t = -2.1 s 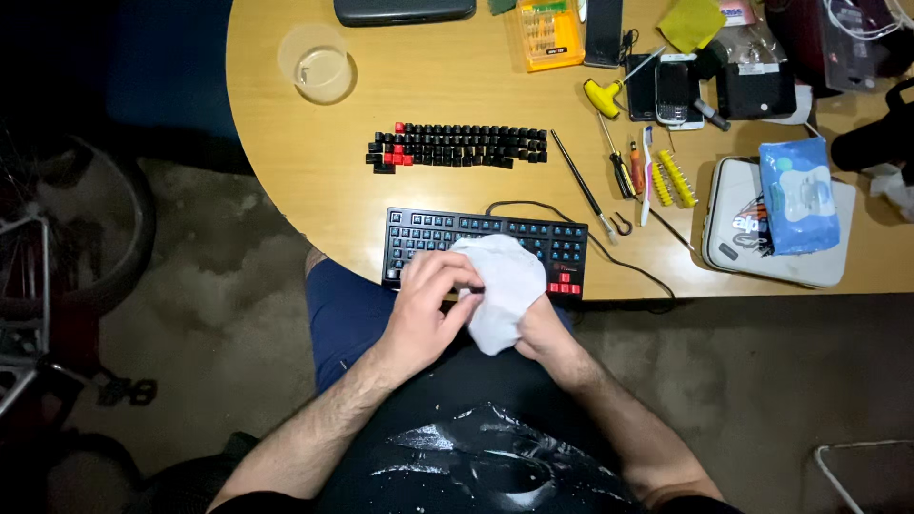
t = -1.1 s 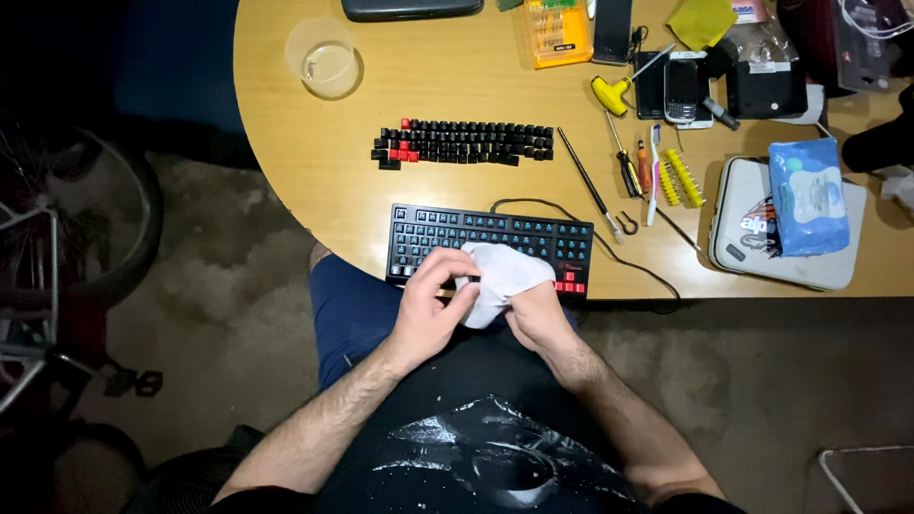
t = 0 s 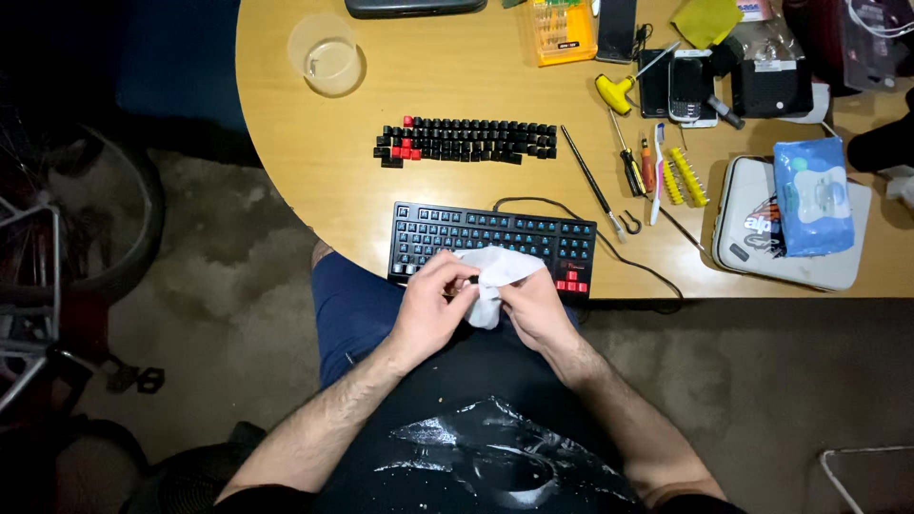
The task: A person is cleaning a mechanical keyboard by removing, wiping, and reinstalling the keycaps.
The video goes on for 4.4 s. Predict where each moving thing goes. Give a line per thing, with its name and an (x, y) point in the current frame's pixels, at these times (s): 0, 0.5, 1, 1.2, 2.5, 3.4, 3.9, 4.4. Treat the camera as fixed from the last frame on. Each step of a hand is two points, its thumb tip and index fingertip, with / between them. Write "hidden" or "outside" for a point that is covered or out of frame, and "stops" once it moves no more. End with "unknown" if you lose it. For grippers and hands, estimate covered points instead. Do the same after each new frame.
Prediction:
white wet wipe: (496, 277) (502, 273) (501, 277) (497, 277) (506, 264) (500, 320) (463, 304) (452, 288)
small black keycap: (473, 280) (471, 279) (472, 288) (475, 282) (478, 268) (470, 287) (429, 292) (418, 263)
left hand: (473, 289)/(481, 277) (475, 284)/(480, 274) (482, 291)/(484, 285) (478, 290)/(480, 281) (468, 270)/(476, 270) (466, 292)/(473, 274) (427, 300)/(430, 285) (417, 272)/(417, 257)
right hand: (474, 284)/(479, 251) (496, 278)/(500, 246) (479, 284)/(484, 257) (476, 287)/(478, 258) (516, 258)/(511, 252) (471, 293)/(471, 284) (432, 299)/(435, 283) (432, 291)/(431, 273)

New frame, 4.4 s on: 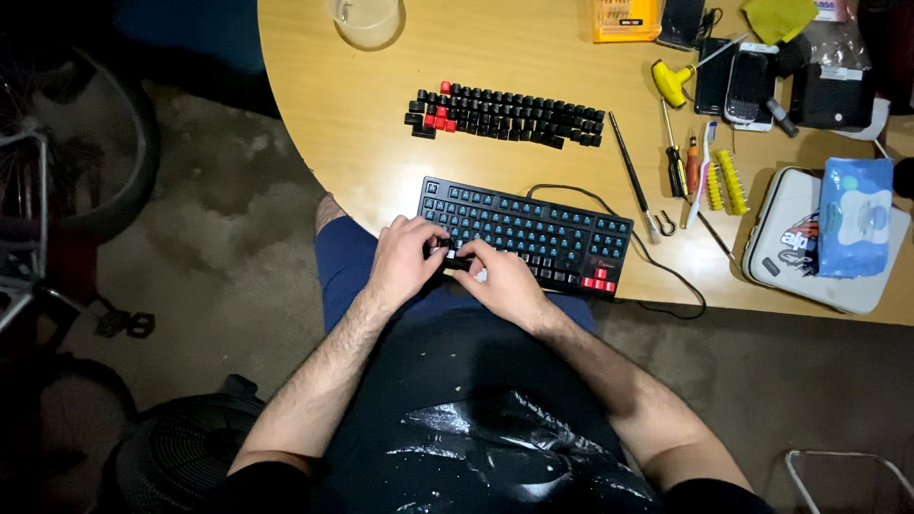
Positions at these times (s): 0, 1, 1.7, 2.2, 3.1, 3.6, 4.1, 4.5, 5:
white wet wipe: (480, 274) (536, 282) (473, 276) (501, 285) (489, 288) (501, 283) (506, 265) (525, 262) (528, 301)
medium-width black keycap: (423, 133) (423, 133) (423, 133) (423, 133) (423, 133) (424, 133) (420, 159) (493, 248) hidden
left hand: (443, 253)/(445, 238) (444, 251)/(445, 241) (441, 248)/(435, 236) (477, 268)/(476, 270) (486, 262)/(474, 240) (423, 154)/(429, 139) (423, 168)/(422, 148) (493, 249)/(502, 231) (511, 290)/(511, 266)
right hand: (459, 276)/(459, 256) (458, 283)/(449, 242) (448, 282)/(452, 240) (492, 286)/(496, 248) (490, 281)/(493, 274) (497, 270)/(506, 266) (501, 265)/(512, 269) (533, 240)/(530, 231) (531, 277)/(532, 261)

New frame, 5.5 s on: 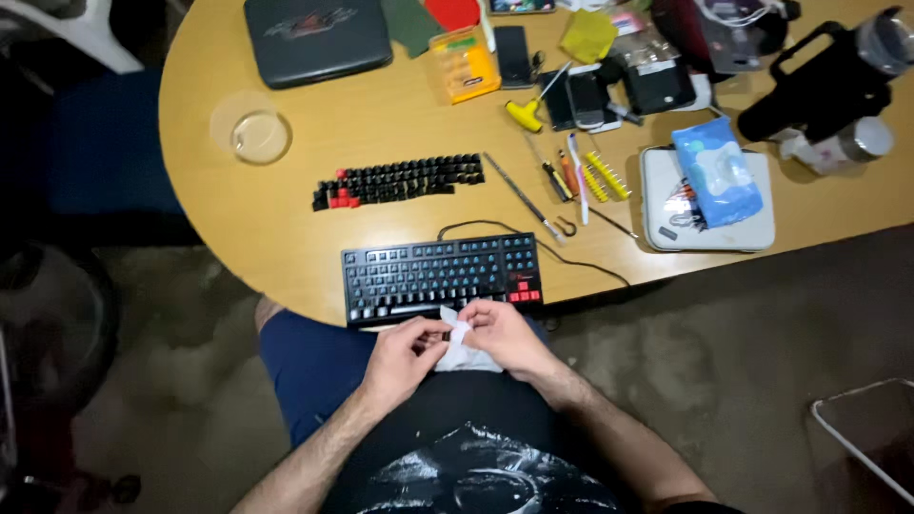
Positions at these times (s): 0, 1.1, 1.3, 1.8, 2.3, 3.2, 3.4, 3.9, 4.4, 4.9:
left hand: (446, 344)/(451, 329) (414, 317)/(406, 316) (440, 335)/(435, 316) (444, 342)/(438, 324) (435, 336)/(430, 322) (442, 341)/(439, 328) (439, 343)/(441, 332) (435, 335)/(432, 325) stops
right hand: (457, 340)/(458, 325) (473, 316)/(464, 302) (465, 315)/(462, 303) (449, 338)/(462, 334) (444, 339)/(451, 329) (449, 329)/(461, 326) (445, 334)/(460, 328) (446, 322)/(456, 319) (444, 324)/(449, 315) (443, 321)/(442, 313)

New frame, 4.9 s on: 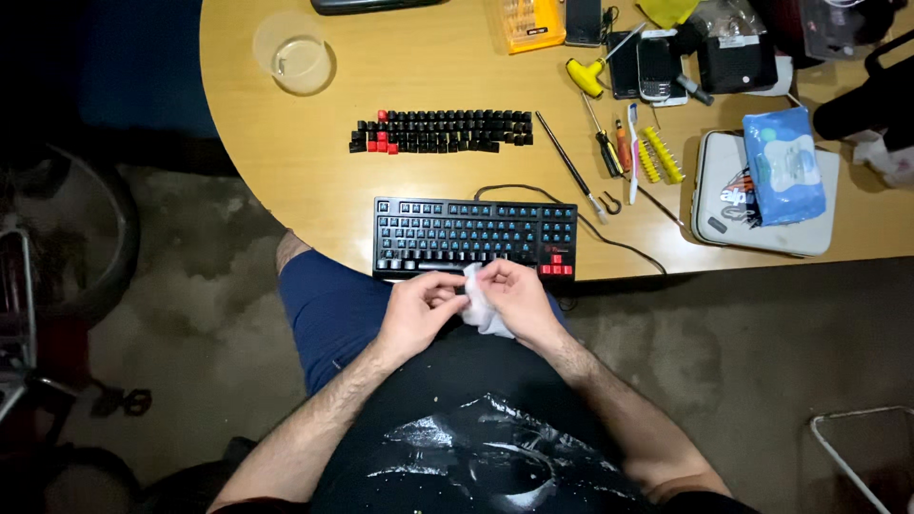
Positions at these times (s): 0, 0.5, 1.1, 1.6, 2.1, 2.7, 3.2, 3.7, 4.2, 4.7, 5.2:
white wet wipe: (481, 301) (481, 313) (449, 306) (411, 283) (408, 282) (407, 284) (442, 285) (442, 302) (454, 289) (482, 281) (517, 295)
medium-width black keycap: (460, 288) (457, 286) (418, 287) (385, 259) stops
left hand: (461, 300)/(463, 282) (462, 297)/(454, 276) (421, 295)/(420, 280) (384, 265)/(379, 254) (375, 258)/(377, 251) (381, 256)/(376, 251) (391, 255)/(373, 247) (392, 244)/(371, 230) (441, 280)/(425, 288) (475, 261)/(464, 244) (493, 171)/(497, 157)
right hand: (474, 284)/(474, 275) (469, 286)/(467, 283) (427, 291)/(427, 278) (397, 267)/(394, 255) (394, 262)/(393, 252) (393, 253)/(395, 256) (424, 256)/(417, 253) (447, 311)/(438, 269) (464, 295)/(465, 272) (505, 267)/(497, 260) (540, 270)/(536, 271)

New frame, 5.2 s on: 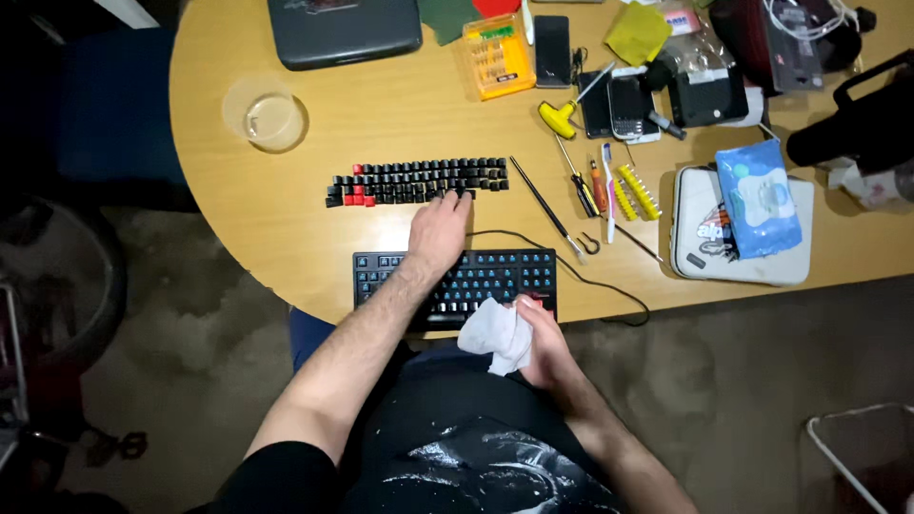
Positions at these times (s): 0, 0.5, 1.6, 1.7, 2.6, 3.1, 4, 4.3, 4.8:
white wet wipe: (497, 334) (504, 336) (489, 357) (488, 354) (480, 353) (479, 361) (477, 354) (472, 354) (469, 342)
long black keycap: (467, 194) (471, 213) hidden hidden (462, 357) (454, 364) (456, 353) (450, 350) (448, 346)
left hand: (466, 213)/(469, 198) (468, 220)/(467, 209) (468, 357)/(461, 328) (472, 357)/(465, 326) (469, 358)/(469, 349) (467, 367)/(461, 362) (469, 360)/(465, 354) (465, 355)/(462, 349) (458, 349)/(459, 343)
right hand: (519, 308)/(515, 309) (528, 307)/(526, 308) (472, 347)/(486, 336) (469, 347)/(483, 337) (474, 345)/(478, 331) (461, 358)/(481, 354) (462, 346)/(463, 334) (457, 344)/(457, 331) (460, 336)/(466, 325)

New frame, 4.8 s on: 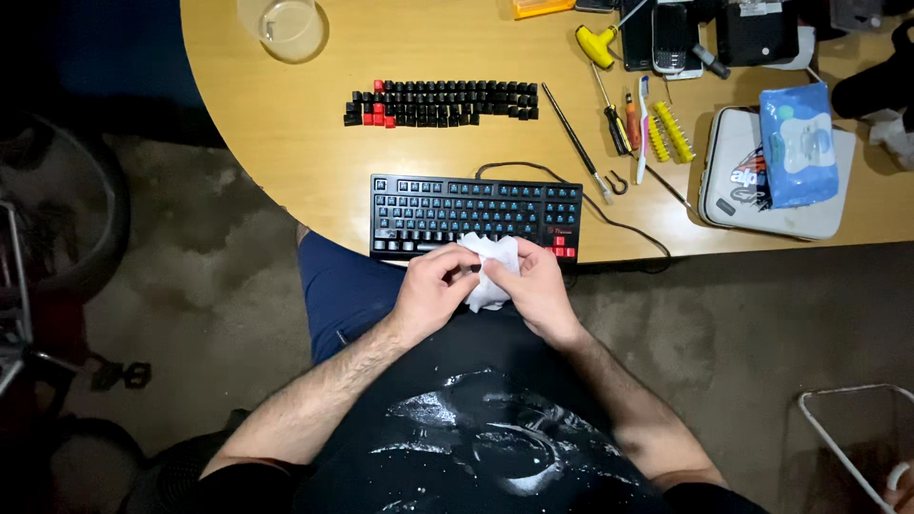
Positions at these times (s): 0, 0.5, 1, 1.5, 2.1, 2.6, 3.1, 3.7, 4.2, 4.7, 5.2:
white wet wipe: (490, 270) (494, 268) (512, 257) (495, 271) (491, 261) (487, 268) (487, 268) (490, 262) (491, 266) (487, 260) (516, 280)
left hand: (480, 273)/(481, 266) (483, 272)/(481, 263) (468, 266)/(471, 252) (477, 279)/(479, 254) (471, 271)/(462, 245) (473, 278)/(470, 256) (474, 277)/(468, 257) (477, 270)/(484, 255) (479, 279)/(479, 263) (470, 259)/(465, 249) (479, 274)/(472, 248)
right hand: (481, 263)/(487, 254) (490, 270)/(494, 258) (520, 261)/(519, 229) (479, 271)/(486, 250) (504, 268)/(492, 241) (481, 270)/(484, 260) (486, 272)/(486, 258) (490, 263)/(495, 252) (486, 264)/(491, 248) (480, 274)/(492, 257) (503, 275)/(518, 244)

